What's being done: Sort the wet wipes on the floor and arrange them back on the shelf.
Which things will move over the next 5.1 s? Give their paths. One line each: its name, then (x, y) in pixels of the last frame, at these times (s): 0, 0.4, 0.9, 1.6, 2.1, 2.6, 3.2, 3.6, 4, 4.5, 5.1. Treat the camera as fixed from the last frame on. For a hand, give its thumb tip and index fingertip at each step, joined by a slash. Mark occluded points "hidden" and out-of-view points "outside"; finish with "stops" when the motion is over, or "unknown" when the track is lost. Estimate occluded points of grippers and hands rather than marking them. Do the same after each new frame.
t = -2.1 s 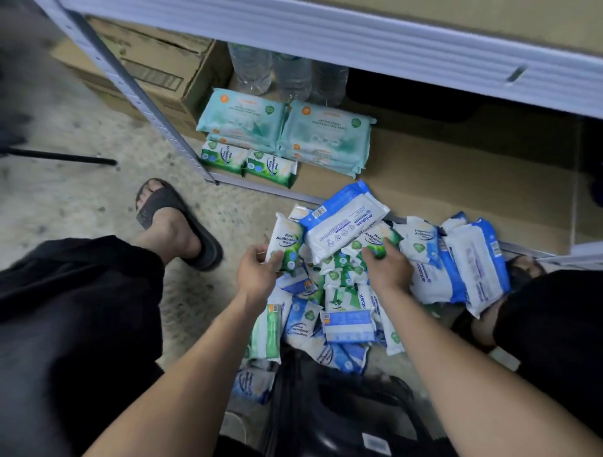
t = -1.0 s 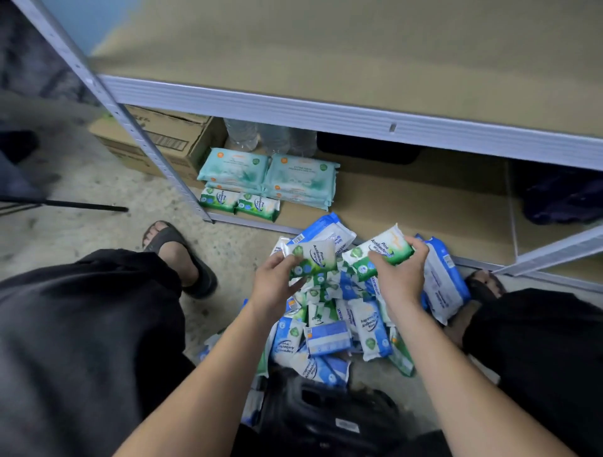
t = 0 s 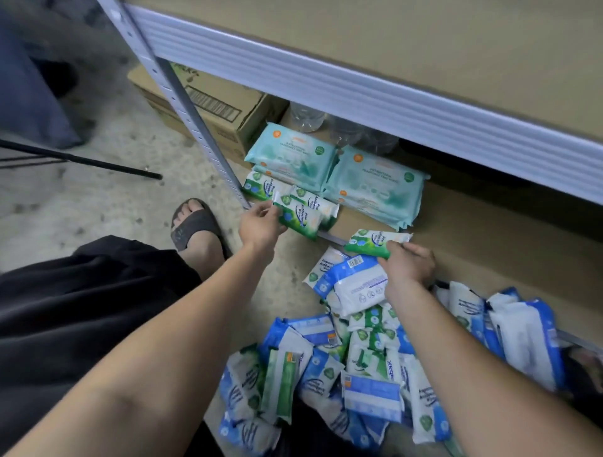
small green wipes pack: (298, 214) (282, 192) (276, 185) (269, 183) stops
small green wipes pack: (377, 243) (360, 225) stops
small green wipes pack: hidden hidden hidden hidden hidden (370, 325) (359, 326) (359, 329) (356, 342) (354, 333) (354, 312)
small green wipes pack: hidden hidden hidden hidden hidden (416, 301) (407, 307) (403, 309) (402, 331) (397, 331) (398, 349)
left hand: (276, 212)/(278, 209) (280, 199)/(260, 183) (295, 201)/(293, 183) (299, 229)/(293, 208) (350, 324)/(339, 314) (362, 315)/(341, 319) (350, 340)/(348, 341) (351, 341)/(350, 341) (353, 359)/(351, 351) (341, 343)/(347, 343) (348, 321)/(343, 314)
right hand: (388, 241)/(401, 241) (366, 248)/(371, 236) (350, 255)/(358, 229) (370, 284)/(373, 257) (410, 335)/(419, 312) (414, 324)/(421, 305) (410, 314)/(412, 304) (415, 317)/(413, 322) (405, 355)/(408, 360) (394, 340)/(409, 303) (401, 344)/(413, 327)

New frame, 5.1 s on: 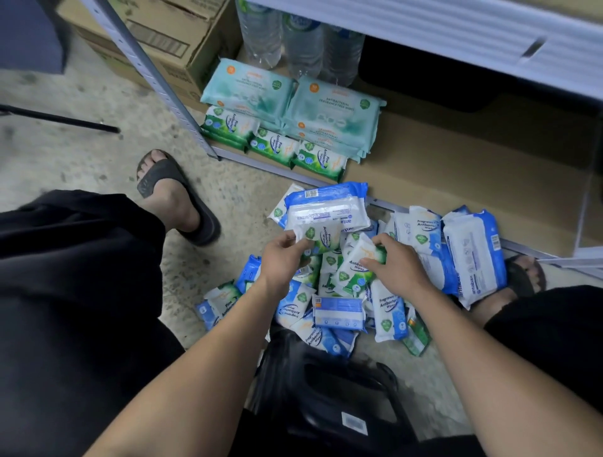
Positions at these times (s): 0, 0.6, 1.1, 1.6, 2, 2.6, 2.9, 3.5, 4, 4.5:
small green wipes pack: (318, 236) (291, 167) (283, 142) (282, 142) (277, 141) stops
small green wipes pack: (359, 265) (354, 175) (331, 160) (325, 159) stops
large blue and white wipes pack: (327, 207) (327, 207) (327, 207) (327, 207) (324, 208) (333, 216) (375, 240) (411, 290) stops
left hand: (312, 244)/(308, 239) (276, 169)/(275, 168) (284, 152)/(268, 130) (286, 150)/(278, 132) (281, 188)/(274, 178) (303, 219)/(289, 214) (338, 245)/(316, 218) (375, 304)/(368, 276) (347, 281)/(341, 267) (298, 230)/(291, 224)
right hand: (361, 260)/(372, 246) (366, 179)/(374, 177) (334, 180)/(354, 165) (332, 173)/(347, 159) (344, 200)/(368, 181) (361, 217)/(377, 190) (412, 243)/(417, 211) (413, 297)/(436, 260) (398, 268)/(411, 243) (351, 224)/(360, 210)

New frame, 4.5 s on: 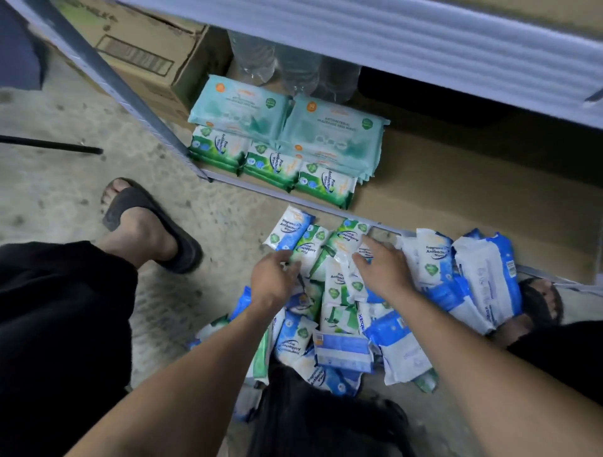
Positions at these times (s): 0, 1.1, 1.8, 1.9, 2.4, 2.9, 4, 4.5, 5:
small green wipes pack: (309, 248) (313, 248) (277, 253) (267, 256) (243, 244) (223, 213) (219, 193) (215, 199) (215, 199)
small green wipes pack: (348, 237) (346, 240) (350, 250) (345, 255) (295, 245) (252, 217) (241, 208) stops
small blue and white wipes pack: (288, 229) (288, 229) (288, 229) (288, 229) (288, 229) (288, 229) (276, 220) (300, 241) (304, 240)
left hand: (297, 261)/(290, 254) (311, 263)/(301, 261) (272, 255)/(265, 255) (264, 253)/(254, 250) (233, 229)/(223, 237) (211, 202)/(200, 190) (218, 214)/(210, 195) (232, 233)/(226, 220) (223, 325)/(206, 315)
right hand: (355, 254)/(364, 237) (334, 249)/(347, 255) (349, 257)/(363, 249) (346, 258)/(357, 252) (299, 235)/(313, 226) (257, 211)/(266, 202) (262, 240)/(257, 216) (307, 256)/(301, 237) (298, 313)/(298, 294)

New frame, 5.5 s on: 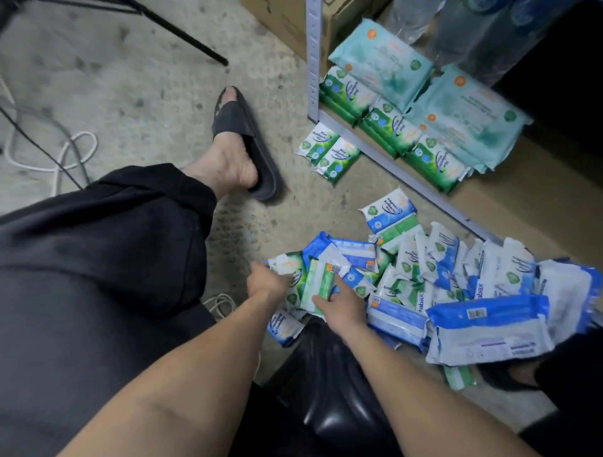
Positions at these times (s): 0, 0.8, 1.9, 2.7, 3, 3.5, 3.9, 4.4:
small blue and white wipes pack: (387, 210) (387, 210) (387, 210) (387, 210) (387, 210) (387, 210) (394, 214) (401, 205)
small green wipes pack: (288, 275) (344, 231) (443, 254) (353, 212) (355, 181) (352, 179) (356, 180) (357, 175)
small green wipes pack: (319, 286) (376, 251) (488, 272) (402, 248) (386, 206) (369, 197) (374, 198) (374, 192)
left hand: (284, 275)/(268, 269) (352, 237)/(345, 236) (458, 288)/(465, 262) (351, 217)/(347, 205) (347, 185)/(347, 174) (331, 194)/(345, 175) (337, 194)/(347, 176) (337, 192)/(344, 180)
right hand: (314, 298)/(329, 275) (376, 257)/(375, 251) (489, 288)/(527, 251) (407, 254)/(414, 240) (391, 214)/(400, 203) (381, 216)/(388, 192) (385, 224)/(395, 197) (364, 211)/(383, 184)

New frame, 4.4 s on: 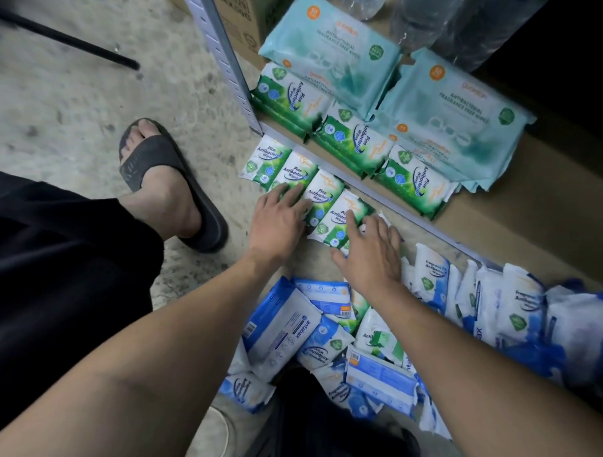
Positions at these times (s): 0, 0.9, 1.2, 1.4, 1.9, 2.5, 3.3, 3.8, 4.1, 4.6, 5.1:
small blue and white wipes pack: (377, 231) (365, 245) (382, 239) stops
small green wipes pack: (384, 278) (384, 278) (384, 278) (384, 278) (384, 278) (392, 281) (438, 317) (512, 406) (525, 410) (501, 401) outside
small green wipes pack: hidden hidden (388, 303) (388, 303) (388, 303) (388, 303) (444, 345) (512, 379) (511, 383) (504, 383) (548, 412)
left hand: (297, 223)/(305, 206) (313, 227)/(310, 199) (332, 245)/(328, 228) (362, 281)/(354, 270) (363, 288)/(359, 269) (373, 287)/(365, 283) (399, 311)/(389, 307) (453, 378)/(454, 369) (482, 384)/(457, 376) (476, 382)/(450, 351) (459, 408)/(447, 378)
right hand: (332, 245)/(353, 208) (352, 237)/(363, 204) (408, 265)/(412, 246) (412, 310)/(417, 286) (383, 335)/(389, 322) (391, 332)/(398, 340) (461, 387)/(474, 412) (498, 418)/(507, 433) (509, 392)/(523, 404) (498, 386)/(519, 390) (539, 421)/(571, 412)

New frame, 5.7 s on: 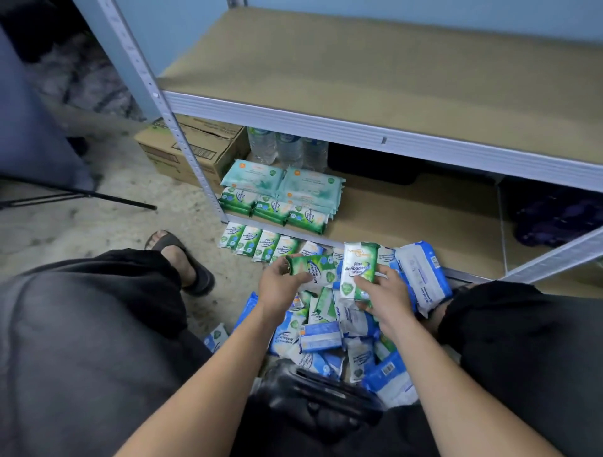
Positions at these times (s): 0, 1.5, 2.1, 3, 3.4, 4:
small green wipes pack: (313, 269) (222, 271) (218, 259) stops
small green wipes pack: (359, 270) (245, 280) (235, 271) stops
left hand: (312, 276)/(303, 263) (215, 263)/(216, 260) (214, 263)/(210, 254) (260, 272)/(261, 261) (302, 293)/(302, 284) (331, 304)/(319, 297)
right hand: (354, 278)/(366, 269) (248, 280)/(251, 282) (229, 279)/(242, 279) (300, 279)/(303, 272) (345, 311)/(350, 303) (360, 314)/(371, 307)

